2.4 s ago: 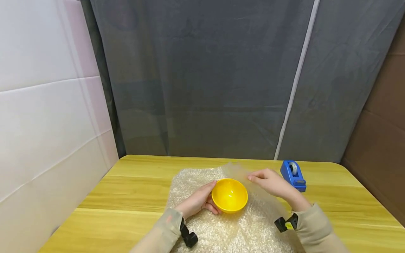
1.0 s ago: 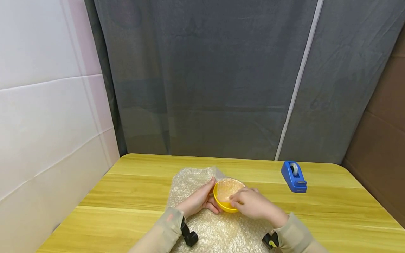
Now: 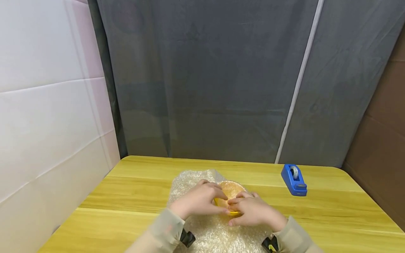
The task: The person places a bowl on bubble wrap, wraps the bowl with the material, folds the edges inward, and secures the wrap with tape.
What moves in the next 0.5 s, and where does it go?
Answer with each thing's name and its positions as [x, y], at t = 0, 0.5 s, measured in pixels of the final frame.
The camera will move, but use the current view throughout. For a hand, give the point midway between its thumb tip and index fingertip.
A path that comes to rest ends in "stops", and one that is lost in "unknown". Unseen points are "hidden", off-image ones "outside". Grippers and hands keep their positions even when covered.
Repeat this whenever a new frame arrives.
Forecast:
left hand: [219, 204] [214, 212]
right hand: [217, 214] [233, 198]

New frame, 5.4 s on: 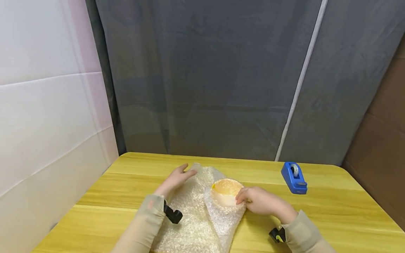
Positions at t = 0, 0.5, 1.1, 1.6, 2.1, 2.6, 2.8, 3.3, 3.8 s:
clear bubble wrap sheet: [211, 211] [211, 209] [213, 211] [214, 213] [219, 216] [219, 217] [219, 217] [214, 217] [214, 216]
left hand: [183, 166] [192, 166] [203, 171] [213, 185] [219, 201] [219, 200] [219, 201] [204, 189] [195, 196]
right hand: [231, 202] [231, 202] [232, 202] [232, 202] [231, 200] [224, 209] stops

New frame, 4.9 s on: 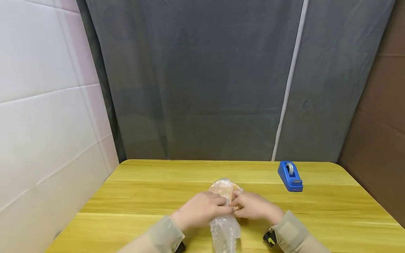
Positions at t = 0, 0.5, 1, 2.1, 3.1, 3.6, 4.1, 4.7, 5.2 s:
clear bubble wrap sheet: [225, 219] [225, 206] [225, 206] [226, 198] [227, 199] [227, 200] [227, 199] [224, 199] [223, 197]
left hand: [218, 212] [216, 203] [216, 204] [216, 196] [210, 191] [210, 196] [213, 204] [215, 202] [216, 202]
right hand: [224, 213] [222, 213] [220, 207] [220, 191] [220, 189] [223, 189] [222, 184] [216, 204] [216, 211]

